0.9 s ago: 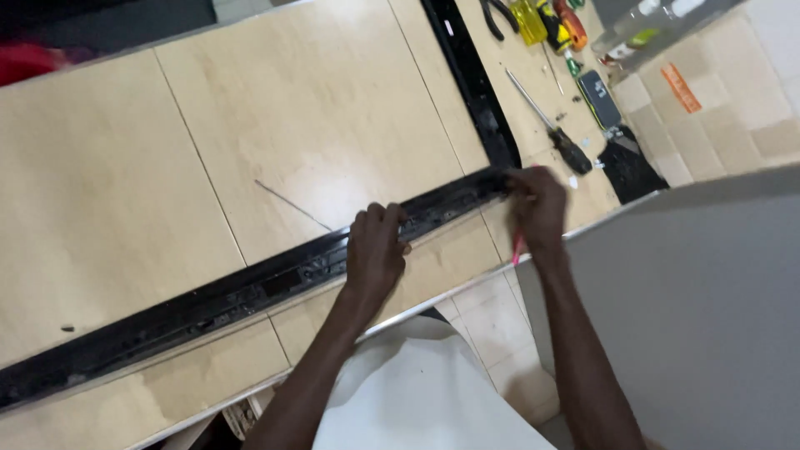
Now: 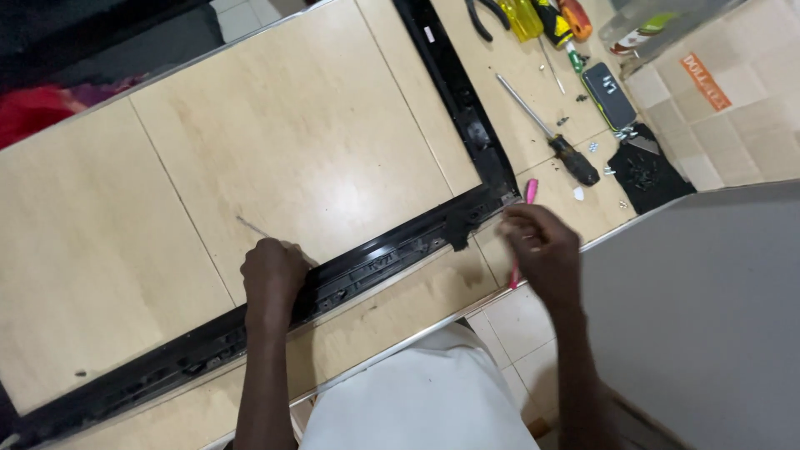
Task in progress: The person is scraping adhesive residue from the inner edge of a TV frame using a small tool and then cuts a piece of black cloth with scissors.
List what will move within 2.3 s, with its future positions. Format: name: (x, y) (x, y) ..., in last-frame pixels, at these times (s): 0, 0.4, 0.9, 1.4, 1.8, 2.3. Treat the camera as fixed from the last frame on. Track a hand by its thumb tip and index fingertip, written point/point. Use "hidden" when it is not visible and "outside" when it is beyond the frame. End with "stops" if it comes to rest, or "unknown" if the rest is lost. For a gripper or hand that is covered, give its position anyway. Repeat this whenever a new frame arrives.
small black cloth piece: (459, 233) (512, 197) (477, 200) (483, 162) (491, 189) (494, 199)
left hand: (293, 252)/(292, 270) (295, 254)/(295, 280) (428, 258)/(410, 219) stops
right hand: (501, 231)/(503, 209) (499, 188)/(497, 178) (477, 196)/(472, 193) (483, 158)/(476, 149) (487, 181)/(492, 175) (501, 202)/(493, 200)

